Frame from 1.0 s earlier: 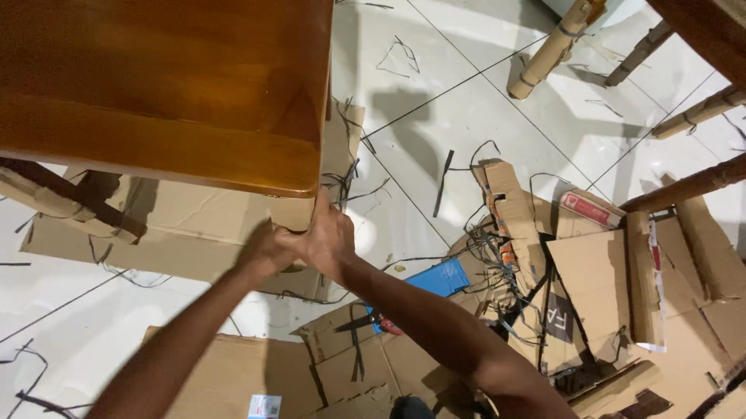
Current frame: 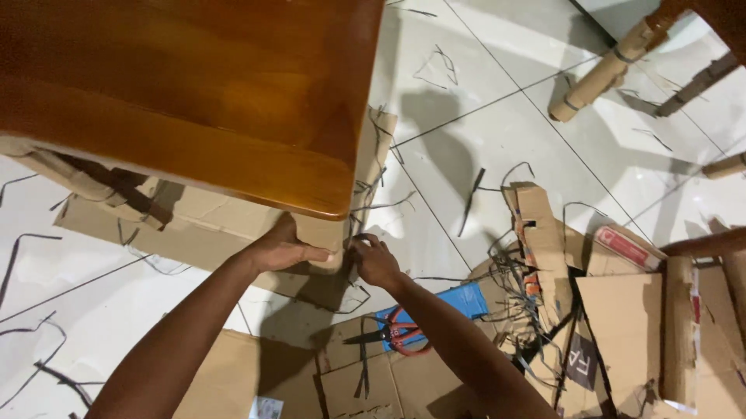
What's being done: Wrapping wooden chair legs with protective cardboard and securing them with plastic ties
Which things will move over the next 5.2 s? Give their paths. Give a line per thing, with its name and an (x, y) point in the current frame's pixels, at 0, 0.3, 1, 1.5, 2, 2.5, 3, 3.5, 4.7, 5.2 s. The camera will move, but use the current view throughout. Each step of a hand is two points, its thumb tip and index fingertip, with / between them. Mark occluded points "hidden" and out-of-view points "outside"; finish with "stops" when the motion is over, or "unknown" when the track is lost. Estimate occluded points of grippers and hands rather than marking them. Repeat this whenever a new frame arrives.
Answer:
black plastic tie: (354, 235) (373, 236) (353, 218) (236, 204) (229, 180) (253, 240) (286, 248) (323, 232) (329, 249) (336, 241)
left hand: (329, 257)/(335, 223) (329, 258)/(335, 223) (325, 258)/(331, 226) (328, 259)/(332, 225) (285, 215)/(284, 166) (279, 224)/(287, 225) (311, 225)/(321, 235) (319, 231)/(325, 238) (327, 234)/(333, 236) (333, 223)/(336, 228)
right hand: (354, 257)/(350, 244) (379, 258)/(379, 254) (358, 211)/(354, 209) (296, 242)/(306, 202) (309, 228)/(312, 200) (307, 231)/(322, 205) (312, 230)/(343, 226) (346, 238)/(346, 235) (340, 262)/(352, 277) (334, 268)/(338, 272)

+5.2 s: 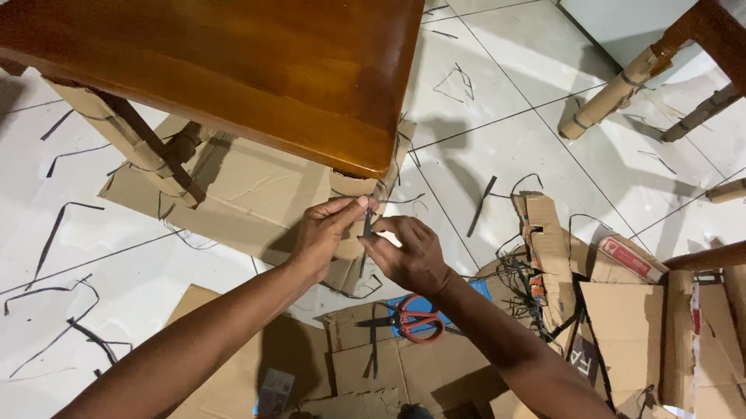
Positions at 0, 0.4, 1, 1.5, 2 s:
black plastic tie: (367, 214) (371, 206) (367, 203) (362, 205) (351, 211)
left hand: (366, 197)/(367, 204) (378, 200)/(378, 205) (359, 200)/(366, 208) (360, 207)/(368, 209) (354, 218)/(357, 215)
right hand: (365, 237)/(368, 240) (365, 230)/(355, 230) (369, 205)/(375, 204) (373, 215)/(368, 213) (365, 223)/(358, 219)

